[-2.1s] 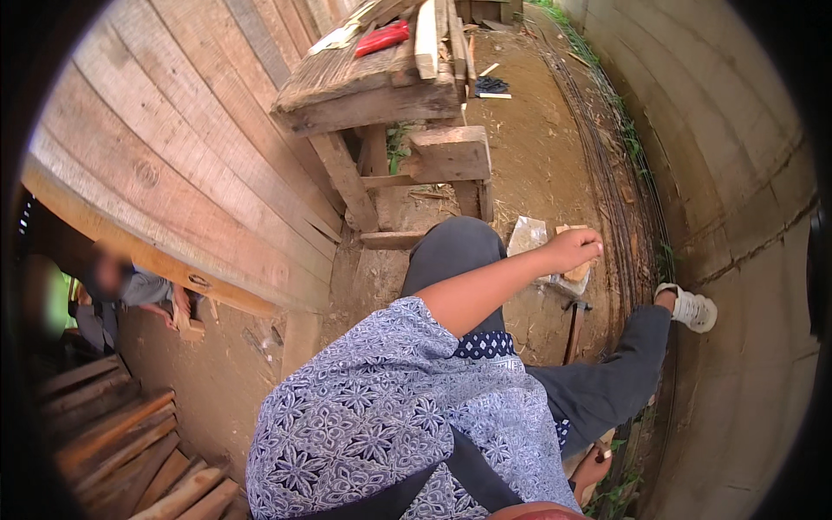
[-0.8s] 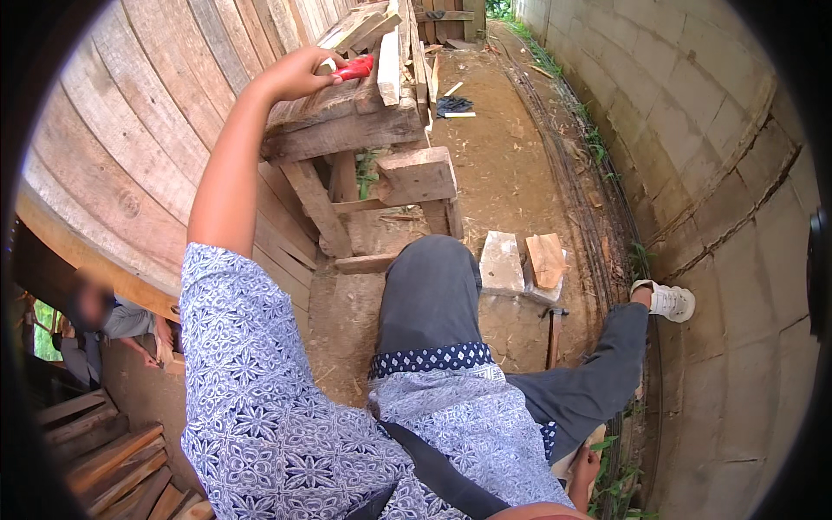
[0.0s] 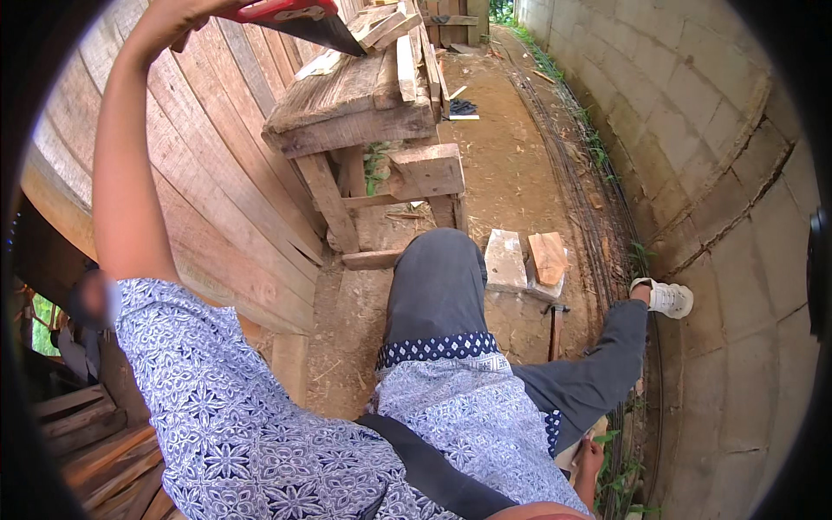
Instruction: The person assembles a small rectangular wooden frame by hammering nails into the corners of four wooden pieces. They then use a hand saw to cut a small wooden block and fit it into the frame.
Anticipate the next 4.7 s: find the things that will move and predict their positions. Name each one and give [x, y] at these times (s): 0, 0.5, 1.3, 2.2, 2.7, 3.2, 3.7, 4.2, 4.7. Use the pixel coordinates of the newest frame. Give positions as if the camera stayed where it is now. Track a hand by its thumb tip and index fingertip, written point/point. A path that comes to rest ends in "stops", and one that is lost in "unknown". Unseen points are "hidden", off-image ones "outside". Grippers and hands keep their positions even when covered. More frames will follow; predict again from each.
hand saw with red handle: [309, 23] [233, 84] [403, 132] [392, 120] [386, 116] [379, 114] [396, 138] [400, 130] [383, 115]
short wooden stick: [179, 42] [161, 113] [337, 149] [322, 99] [330, 96] [327, 97] [326, 96] [322, 100] [314, 91]
left hand: outside [205, 90]/[197, 77] [338, 161]/[322, 141] [325, 106]/[311, 107] [328, 104]/[316, 105] [326, 106]/[313, 106] [326, 105]/[312, 104] [322, 107]/[307, 104] [316, 102]/[302, 97]
right hand: [586, 436]/[583, 444] [655, 369]/[655, 362] [445, 146]/[436, 143] [418, 163]/[426, 125] [410, 157]/[415, 127] [402, 155]/[408, 124] [424, 185]/[432, 150] [436, 183]/[440, 145] [416, 162]/[420, 131]

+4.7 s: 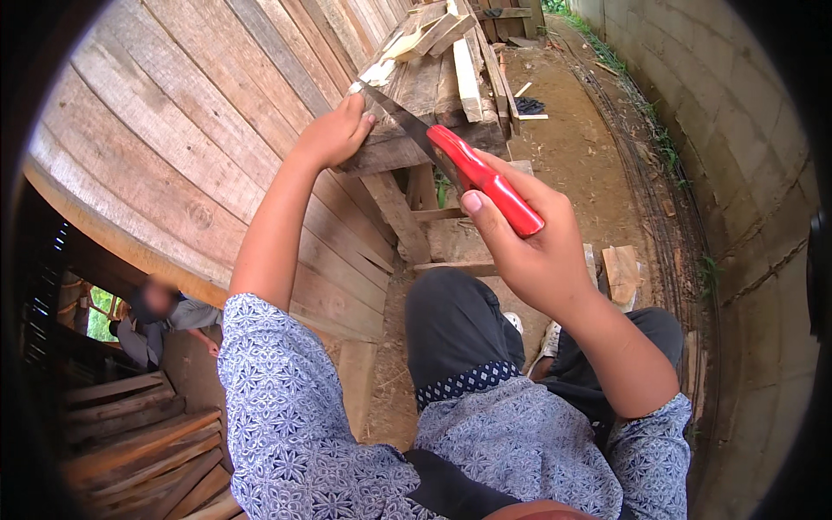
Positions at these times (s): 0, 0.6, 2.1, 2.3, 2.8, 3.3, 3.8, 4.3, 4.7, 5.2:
hand saw with red handle: [435, 140] [419, 150] [409, 154] [410, 150] [407, 151] [413, 189] [396, 122] [385, 111] [382, 113] [412, 164]
right hand: [471, 202]/[477, 161] [448, 211]/[459, 163] [439, 211]/[449, 163] [442, 206]/[451, 159] [433, 212]/[445, 163] [447, 259]/[458, 199] [420, 162]/[426, 134] [399, 138]/[402, 124] [395, 142]/[400, 120] [447, 224]/[455, 175]

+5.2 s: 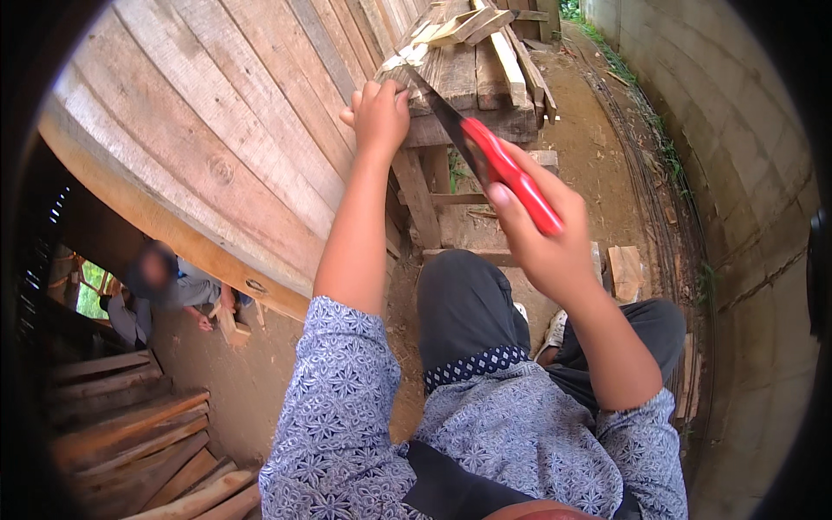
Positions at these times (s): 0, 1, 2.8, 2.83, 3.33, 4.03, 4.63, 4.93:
hand saw with red handle: [465, 133] [550, 137] [671, 408] [672, 410] [680, 423] [678, 415] [687, 394] [687, 394]
short wooden stick: [403, 90] [411, 84] [535, 282] [534, 283] [536, 280] [383, 95] [416, 77] [416, 77]
left hand: [406, 97]/[402, 92] [418, 100]/[405, 92] [547, 260]/[550, 277] [545, 261]/[548, 278] [554, 267]/[551, 292] [377, 45]/[383, 57] [400, 51]/[391, 47] [410, 64]/[396, 63]
right hand: [497, 192]/[502, 149] [658, 220]/[632, 177] [678, 456]/[675, 443] [678, 457]/[674, 445] [682, 465]/[677, 454] [679, 451]/[674, 460] [686, 351]/[687, 335] [665, 339]/[671, 318]

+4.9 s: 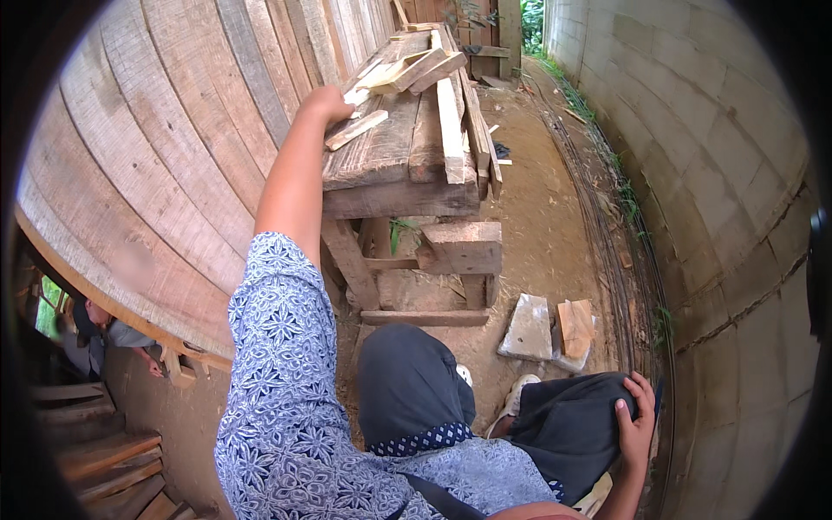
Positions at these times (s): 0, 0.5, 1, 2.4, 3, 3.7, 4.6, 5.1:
thicker short wooden stick: [356, 96] [294, 88] [560, 359] [545, 338] [525, 348] [540, 378] [558, 366] [546, 372]
short wooden stick: [351, 92] [299, 51] [553, 328] [547, 364] [520, 368] [536, 398] [559, 368] [591, 348]
left hand: [354, 109]/[340, 106] [278, 63]/[294, 67] [523, 340]/[556, 337] [524, 378]/[529, 349] [540, 392]/[546, 372] [545, 405]/[558, 386] [565, 361]/[567, 308] [542, 385]/[554, 330]
right hand: [620, 404]/[626, 383] [629, 396]/[634, 381] [567, 323]/[559, 309] [553, 350]/[566, 316] [559, 356]/[566, 323] [567, 374]/[566, 340] [565, 352]/[563, 346] [586, 376]/[592, 320]

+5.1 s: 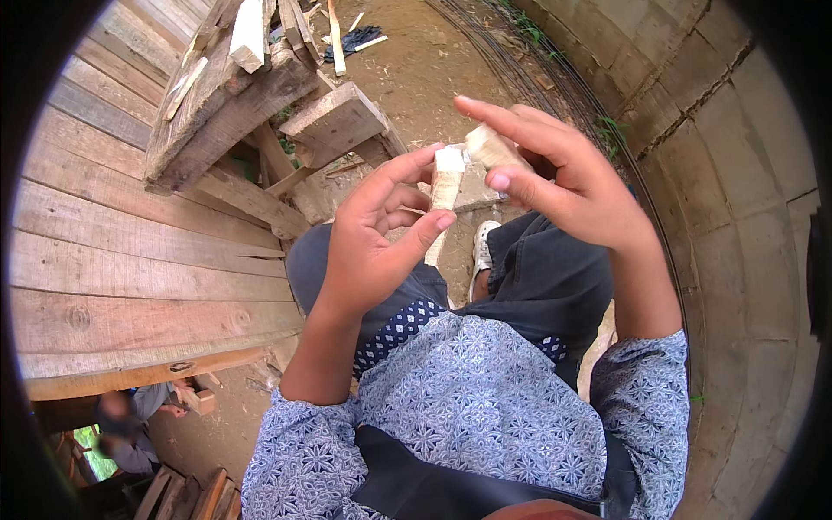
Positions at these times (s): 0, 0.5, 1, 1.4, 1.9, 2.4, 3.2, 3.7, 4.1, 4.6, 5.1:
thicker short wooden stick: [443, 198] [431, 184] [431, 180] [436, 189] [452, 239] [165, 201] [179, 81] stops
short wooden stick: [498, 153] [521, 140] [510, 182] [523, 182] [527, 209] [522, 194] [494, 192] [281, 115] [173, 91] [177, 84] [169, 87]
left hand: [448, 216]/[434, 148] [409, 155]/[406, 126] [408, 153]/[408, 137] [410, 170]/[413, 171] [414, 243]/[419, 261] [167, 237]/[171, 212] [219, 121]/[218, 100] [244, 150]/[227, 129] [171, 91]/[168, 95] [184, 79]/[173, 81] [216, 35]/[207, 21]
right hand: [490, 182]/[465, 114] [485, 183]/[485, 141] [472, 226]/[473, 194] [484, 183]/[484, 192] [492, 197]/[487, 208] [519, 157]/[488, 166] [484, 199]/[480, 170] [466, 232]/[453, 200] [464, 228]/[457, 213] [456, 239]/[450, 228] [458, 240]/[452, 232]

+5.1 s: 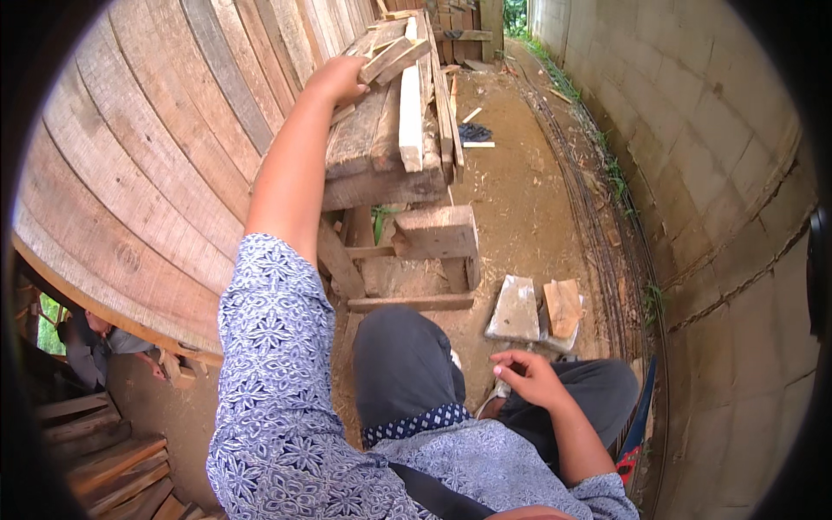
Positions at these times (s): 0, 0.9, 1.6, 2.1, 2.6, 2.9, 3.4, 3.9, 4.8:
short wooden stick: [312, 110] [303, 125] hidden hidden hidden hidden hidden hidden hidden
small rectangular wooden frame: [377, 62] [595, 225] [551, 301] [547, 301] [583, 309] [567, 297] [551, 306] [526, 315] [511, 324]
long flat wooden slat: hidden [331, 76] hidden hidden [228, 41] [531, 267] [529, 294] [506, 282] [486, 294]
left hand: [368, 84]/[364, 63] [510, 149]/[510, 115] [321, 77]/[319, 76] [304, 65]/[303, 57] [225, 46]/[226, 35] [454, 283]/[465, 276] [501, 302]/[509, 300] [499, 306]/[496, 311] [490, 330]/[478, 319]
right hand: [496, 372]/[493, 362] [641, 272]/[625, 246] [570, 323]/[573, 311] [559, 324]/[560, 316] [586, 332]/[582, 330] [573, 318]/[576, 313] [557, 338]/[558, 325] [543, 339]/[543, 329] [549, 332]/[580, 310]

